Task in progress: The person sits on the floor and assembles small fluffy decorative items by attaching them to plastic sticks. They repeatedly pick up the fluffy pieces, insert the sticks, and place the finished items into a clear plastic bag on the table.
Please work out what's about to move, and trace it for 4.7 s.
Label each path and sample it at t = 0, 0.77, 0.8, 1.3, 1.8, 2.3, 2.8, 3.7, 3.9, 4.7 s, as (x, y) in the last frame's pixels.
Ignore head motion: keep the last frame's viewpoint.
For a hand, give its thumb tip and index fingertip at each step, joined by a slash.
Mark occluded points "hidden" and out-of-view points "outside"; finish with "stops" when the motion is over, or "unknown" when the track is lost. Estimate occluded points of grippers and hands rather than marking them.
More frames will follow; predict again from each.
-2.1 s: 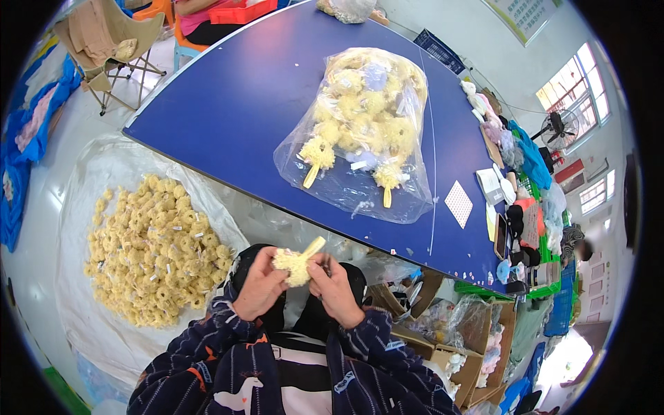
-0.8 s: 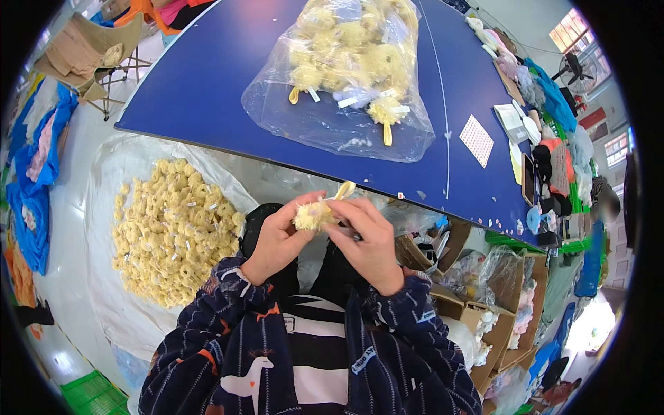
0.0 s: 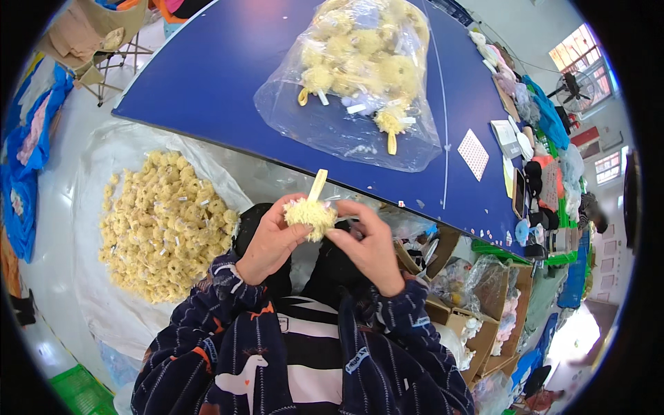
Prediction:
purple plush toy: (360, 104) (360, 104) (360, 104) (360, 104) (360, 104) (360, 104) (360, 104) (342, 230) (326, 227) (326, 223)
yellow fluffy toy with loop: (391, 118) (367, 143) (362, 155) (330, 224) hidden hidden hidden hidden hidden hidden
metal thread snips: hidden (392, 163) (393, 175) (382, 167) (371, 160) hidden hidden (387, 205) (378, 210) hidden
left hand: (307, 225)/(307, 196) (272, 232)/(268, 201) (287, 232)/(284, 198) (326, 229)/(327, 208) (215, 221)/(203, 195) (332, 187)/(339, 155) (341, 148)/(345, 118) (333, 247)/(338, 213) (318, 237)/(318, 210) (313, 236)/(316, 211)
right hand: (331, 229)/(339, 210) (379, 160)/(382, 163) (377, 169)/(378, 173) (346, 230)/(350, 218) (358, 159)/(369, 142) (360, 87)/(376, 72) (386, 133)/(399, 114) (370, 200)/(359, 210) (362, 206)/(352, 205) (335, 233)/(341, 229)

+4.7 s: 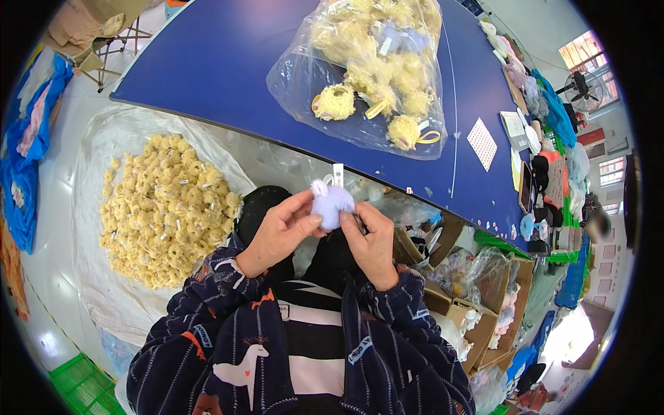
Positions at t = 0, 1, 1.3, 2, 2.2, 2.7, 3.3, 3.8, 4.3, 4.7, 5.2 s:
purple plush toy: (332, 206) (329, 218) (326, 217) (328, 221) (332, 218) (325, 212) (323, 216) (332, 219) (325, 223) (321, 219) (321, 216)
metal thread snips: hidden hidden (349, 235) (365, 222) (366, 222) (355, 227) (358, 223) (360, 220) (345, 233) (352, 230) (359, 226)
left hand: (317, 220)/(321, 193) (329, 240)/(322, 194) (327, 237)/(322, 192) (315, 227)/(322, 205) (319, 224)/(323, 197) (316, 225)/(323, 192) (320, 232)/(325, 197) (320, 236)/(326, 203) (320, 241)/(324, 209) (308, 231)/(318, 201) (312, 227)/(318, 199)
right hand: (341, 217)/(347, 213) (341, 226)/(343, 212) (337, 232)/(342, 224) (344, 229)/(343, 230) (345, 225)/(342, 227) (337, 225)/(343, 211) (327, 228)/(339, 204) (344, 221)/(337, 214) (330, 232)/(336, 207) (328, 236)/(336, 212) (338, 228)/(344, 202)

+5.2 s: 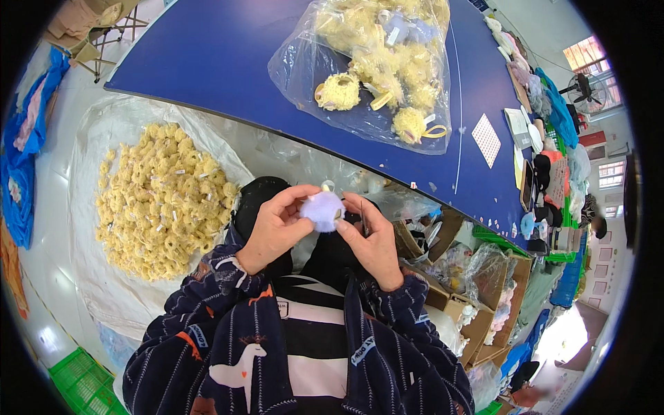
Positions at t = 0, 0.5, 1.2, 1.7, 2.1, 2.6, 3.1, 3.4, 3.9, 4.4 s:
purple plush toy: (323, 211) (336, 212) (336, 222) (333, 229) (324, 221) (336, 216) (332, 217) (324, 212) (321, 222) (316, 217)
metal thread snips: (361, 221) (369, 217) (366, 218) (359, 221) hidden hidden hidden hidden (352, 224) (342, 228)
left hand: (312, 222)/(319, 192) (322, 226)/(326, 197) (314, 224)/(328, 211) (323, 244)/(331, 218) (319, 230)/(325, 211) (321, 226)/(337, 208) (323, 223)/(328, 208) (312, 221)/(314, 206) (312, 233)/(315, 215) (307, 205)/(319, 196)
right hand: (339, 222)/(346, 195) (346, 219)/(343, 205) (348, 222)/(338, 206) (349, 225)/(335, 213) (333, 226)/(338, 207) (346, 217)/(346, 203) (339, 220)/(342, 207) (332, 223)/(336, 205) (332, 230)/(332, 209) (321, 232)/(332, 206)

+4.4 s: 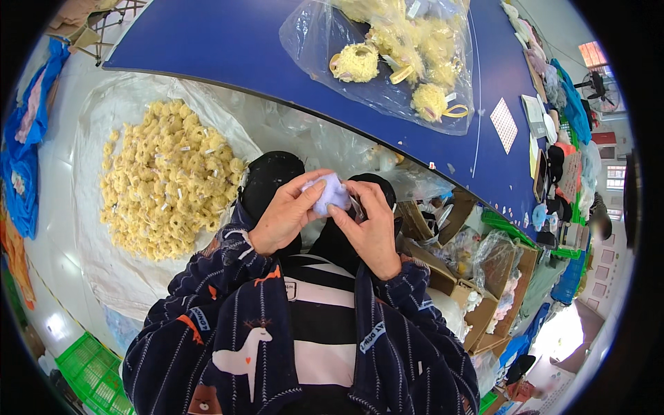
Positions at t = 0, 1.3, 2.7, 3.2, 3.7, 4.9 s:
purple plush toy: (328, 195) (322, 199) (322, 205) (304, 200) (313, 203) (184, 113)
metal thread snips: (356, 207) (325, 225) (370, 214) (366, 213) (362, 211) (360, 84)
left hand: (319, 183)/(332, 174) (310, 201)/(314, 214) (315, 215)/(321, 183) (301, 196)/(307, 183) (301, 205)/(307, 175) (251, 191)/(253, 165)
right hand: (334, 211)/(346, 185) (326, 227)/(332, 209) (347, 214)/(344, 206) (327, 210)/(324, 201) (339, 208)/(338, 200) (349, 88)/(356, 65)

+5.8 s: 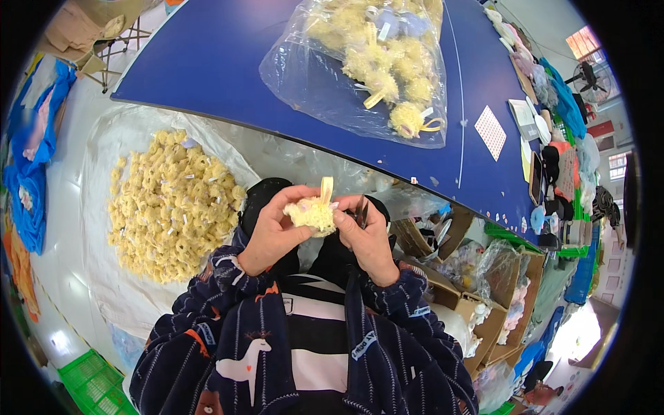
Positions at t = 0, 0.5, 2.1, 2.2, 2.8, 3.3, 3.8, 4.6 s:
yellow fluffy toy with loop: (407, 119) (407, 119) (401, 120) (362, 159) (301, 208) (310, 212) (313, 213) (288, 193)
metal thread snips: (360, 214) (339, 228) (406, 143) (391, 186) (375, 202) (362, 214) (360, 214) hidden
left hand: (315, 228)/(315, 191) (288, 214)/(309, 197) (238, 210)/(232, 183) (294, 216)/(295, 180) (296, 200)/(313, 189) (293, 201)/(306, 191) (289, 194)/(293, 210) (281, 198)/(291, 186)
right hand: (336, 216)/(334, 209) (313, 235)/(322, 213) (398, 146)/(404, 136) (379, 183)/(382, 170) (311, 232)/(320, 216) (340, 210)/(339, 208) (342, 215)/(340, 215) (322, 237)/(322, 223)

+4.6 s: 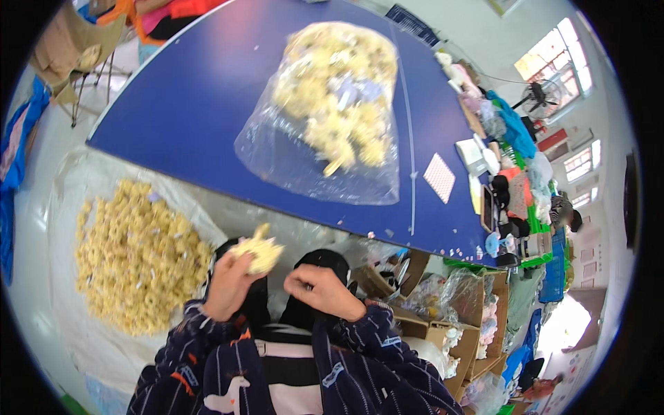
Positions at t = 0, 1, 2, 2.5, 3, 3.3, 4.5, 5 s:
yellow fluffy toy with loop: (339, 153) (278, 280) (296, 264) (284, 271) hidden hidden hidden hidden
yellow fluffy toy with loop: hidden (335, 179) (335, 179) (335, 179) (334, 170) (292, 276) (275, 273) (274, 276)
metal thread snips: hidden (308, 277) (327, 270) (338, 229) (349, 188) (327, 256) hidden (309, 275)
left hand: (251, 257)/(258, 246) (292, 281)/(292, 255) (262, 259)/(270, 258) (283, 280)/(282, 259) (191, 262)/(180, 237) (292, 278)/(300, 257) (272, 276)/(271, 259) (282, 285)/(283, 260)
right hand: (291, 291)/(290, 279) (298, 276)/(300, 294) (308, 272)/(314, 256) (294, 280)/(302, 269) (338, 184)/(345, 177) (311, 259)/(308, 261) (286, 278)/(294, 268) (288, 273)/(296, 271)

